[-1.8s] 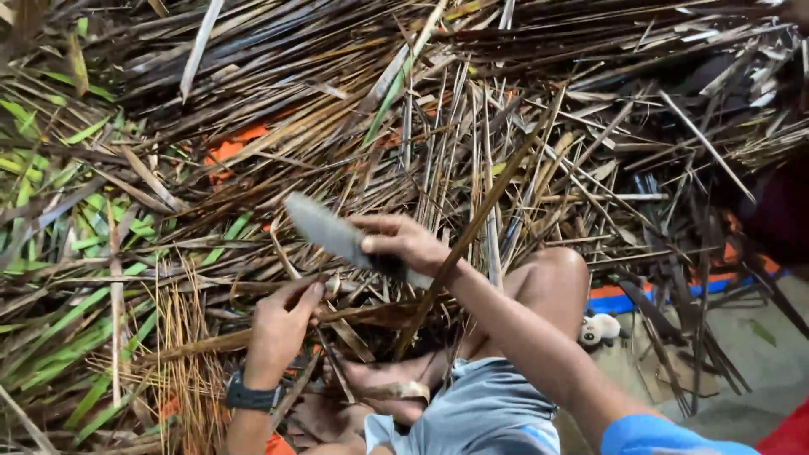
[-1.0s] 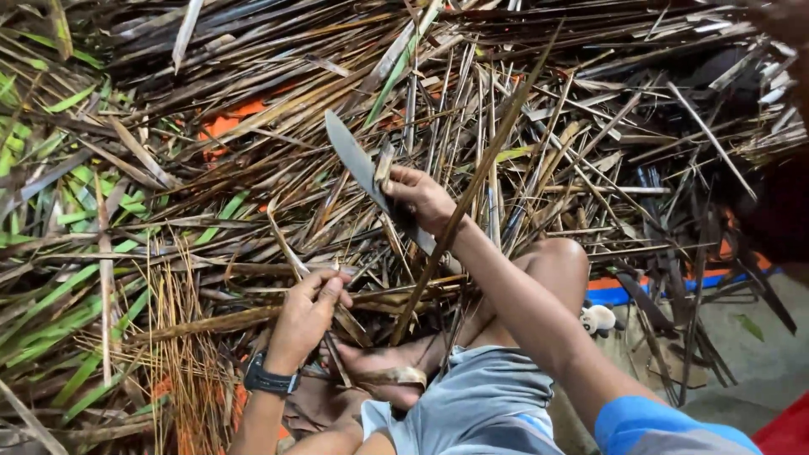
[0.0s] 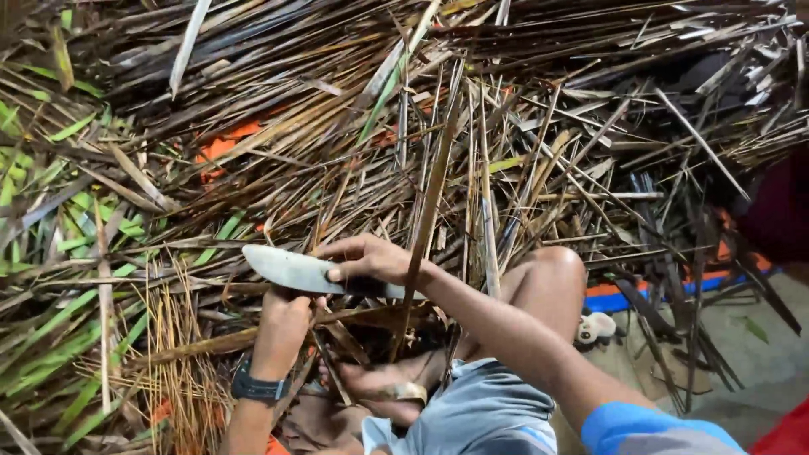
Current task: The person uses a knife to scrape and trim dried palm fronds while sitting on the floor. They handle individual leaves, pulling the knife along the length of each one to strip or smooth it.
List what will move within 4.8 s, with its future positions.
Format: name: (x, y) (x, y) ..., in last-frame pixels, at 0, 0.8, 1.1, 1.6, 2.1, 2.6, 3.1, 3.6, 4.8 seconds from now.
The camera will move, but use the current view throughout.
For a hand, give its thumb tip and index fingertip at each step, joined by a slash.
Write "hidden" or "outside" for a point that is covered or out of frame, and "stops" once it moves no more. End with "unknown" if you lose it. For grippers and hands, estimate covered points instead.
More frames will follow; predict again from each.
large knife: (326, 276) (335, 261) (375, 192) (344, 234) (355, 219) (367, 195) (328, 230) (326, 244) (400, 180)
thin palm leaf midrib: (331, 221) (331, 219) (352, 222) (342, 221) (347, 225) (349, 218) (344, 199) (342, 211) (145, 335)
left hand: (317, 299)/(314, 288) (319, 286)/(326, 295) (321, 292)/(332, 294) (322, 287)/(329, 293) (319, 284)/(325, 280) (320, 291)/(328, 289) (313, 288)/(317, 294) (310, 280)/(312, 283) (140, 386)/(130, 385)
right hand: (334, 275)/(312, 256) (340, 257)/(321, 242) (370, 195)/(360, 176) (348, 234)/(334, 221) (358, 221)/(346, 191) (365, 196)/(353, 183) (341, 228)/(329, 216) (340, 238)/(322, 219) (398, 170)/(387, 151)

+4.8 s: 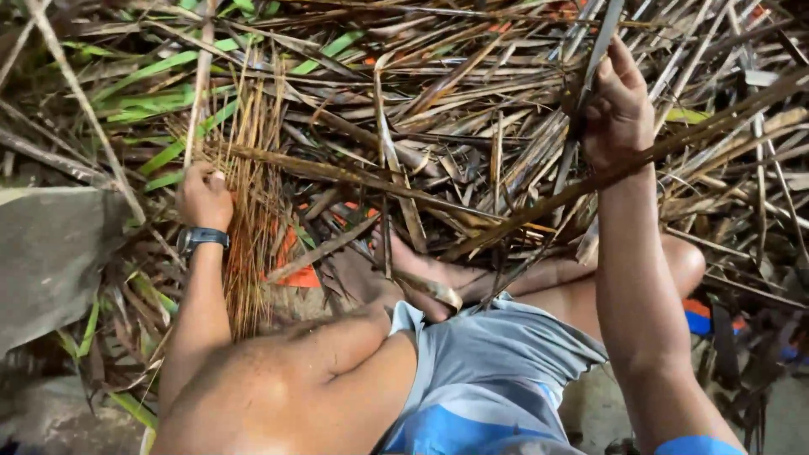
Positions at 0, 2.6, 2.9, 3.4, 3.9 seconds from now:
large knife: (588, 82) (634, 109) (617, 120) (640, 110) (716, 81)
left hand: (219, 173)/(210, 167) (293, 201)/(284, 193) (370, 100)/(366, 95) (405, 13)/(398, 2) (385, 59)/(373, 47)
right hand: (598, 67)/(596, 32) (632, 111)/(613, 111) (614, 126)/(608, 115) (606, 126)/(598, 120) (704, 96)/(680, 100)

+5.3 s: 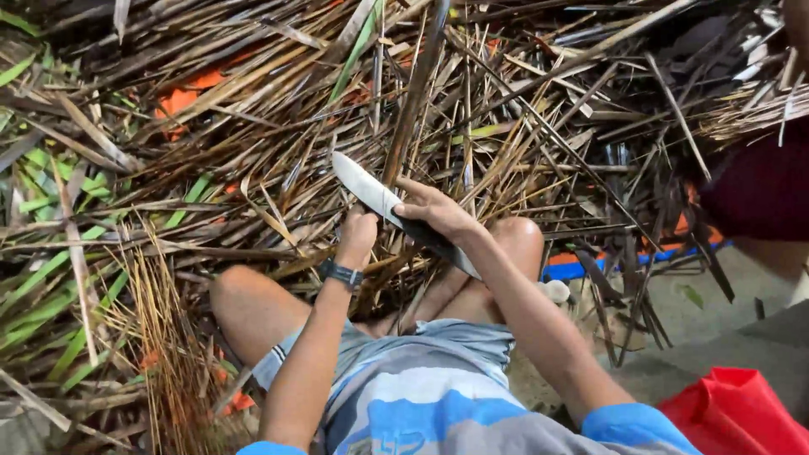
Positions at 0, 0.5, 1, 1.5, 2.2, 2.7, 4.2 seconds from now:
large knife: (398, 212) (401, 224) (421, 228) (428, 215) (409, 236) (398, 251) (409, 245)
dried brown palm leaf: (411, 111) (414, 115) (443, 102) (447, 94) (438, 103) (435, 131) (419, 177)
left hand: (374, 220)/(369, 204) (380, 222)/(384, 221) (393, 223)/(381, 238) (388, 224)/(391, 235) (367, 242)/(368, 237) (355, 236)/(364, 225) (366, 243)/(369, 237)
right hand: (397, 212)/(393, 182) (407, 222)/(396, 192) (423, 223)/(408, 200) (422, 204)/(408, 194) (398, 229)/(379, 215) (401, 250)/(379, 224) (405, 237)/(397, 207)

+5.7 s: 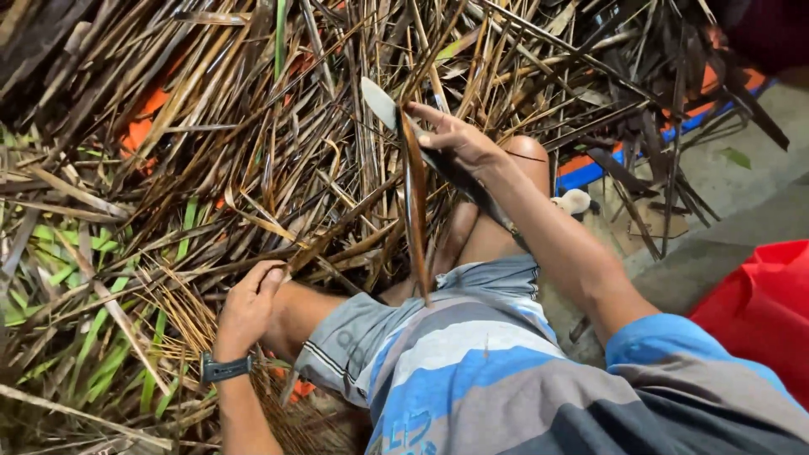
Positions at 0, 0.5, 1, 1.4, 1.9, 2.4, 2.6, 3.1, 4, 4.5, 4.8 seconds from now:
large knife: (432, 154) (433, 162) (440, 162) (462, 150) (495, 134) (513, 126) (482, 131) (406, 195) (396, 205) (428, 135) (413, 146)
dried brown palm leaf: (398, 126) (401, 127) (409, 121) (428, 100) (440, 102) (347, 207) (362, 174) (352, 119) (348, 136) (379, 127) (371, 125)
left hand: (277, 271)/(290, 266) (277, 274)/(285, 264) (288, 270)/(291, 266) (270, 292)/(280, 276) (206, 361)/(206, 343) unknown
right hand: (423, 144)/(410, 104) (417, 150)/(401, 116) (423, 149)/(412, 114) (443, 134)/(429, 90) (476, 104)/(476, 56) (499, 88)/(498, 42) (461, 103)/(454, 61) (389, 185)/(365, 147) (379, 191)/(352, 156) (406, 118)/(390, 76) (394, 133)/(377, 84)

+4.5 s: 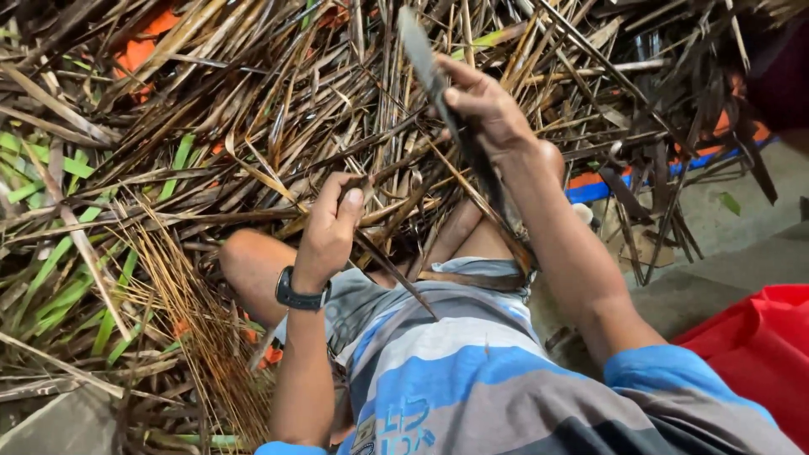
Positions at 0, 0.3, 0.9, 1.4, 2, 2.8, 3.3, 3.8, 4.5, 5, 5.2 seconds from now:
large knife: (458, 126) (442, 135) (445, 146) (458, 142) (456, 141) (499, 127) (429, 172) (413, 187) (468, 125) (464, 132) (492, 119)
dried brown palm leaf: (411, 107) (403, 104) (398, 104) (410, 103) (409, 109) (414, 120) (385, 123) (364, 130) (396, 120) (398, 116) (410, 120)
left hand: (357, 191)/(369, 187) (344, 194)/(347, 184) (339, 202)/(353, 181) (333, 208)/(343, 201) (331, 224)/(347, 220) (309, 262)/(322, 251) (333, 215)/(333, 197) (336, 220)/(335, 183) (315, 250)/(315, 231) (305, 256)/(306, 237) (300, 262)/(304, 249)
right hand: (441, 104)/(431, 57) (427, 118)/(416, 62) (433, 122)/(417, 77) (442, 115)/(431, 67) (442, 122)/(427, 72) (482, 88)/(484, 30) (411, 152)/(395, 119) (393, 171)/(372, 131) (452, 105)/(443, 51) (456, 111)/(442, 54) (480, 91)/(473, 34)

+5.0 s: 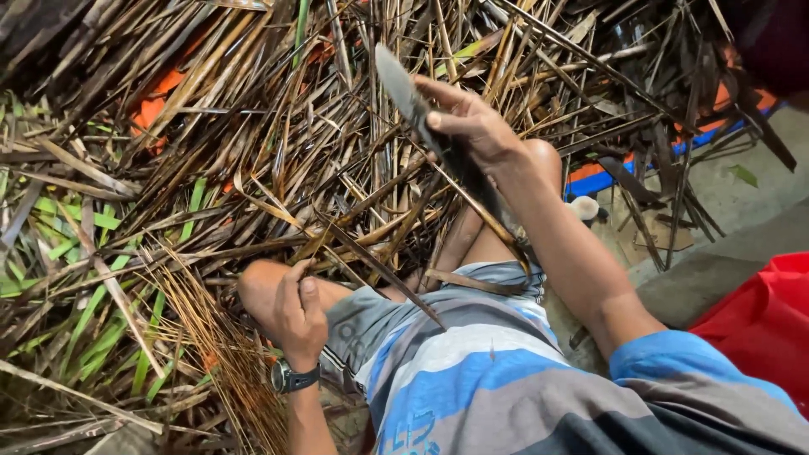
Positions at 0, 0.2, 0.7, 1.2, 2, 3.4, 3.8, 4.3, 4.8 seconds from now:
large knife: (442, 145) (467, 130) (495, 127) (446, 149) (447, 151) (451, 180) (466, 167) (533, 154) (429, 178)
dried brown palm leaf: (379, 139) (391, 141) (379, 167) (370, 171) (375, 171) (386, 149) (404, 156) (399, 161) (367, 164)
left hand: (309, 281)/(309, 263) (306, 287)/(310, 274) (280, 315)/(293, 311) (278, 310)/(296, 313) (298, 299)/(275, 291) (368, 194)/(376, 183) (367, 213)/(374, 205) (279, 278)/(292, 269) (306, 248)/(309, 242)
right hand: (430, 128)/(413, 77) (449, 107)/(438, 55) (475, 86)/(472, 32) (433, 135)/(413, 87) (431, 134)/(412, 88) (425, 161)/(407, 119) (441, 141)/(428, 103) (521, 80)/(528, 71) (414, 164)/(389, 126)

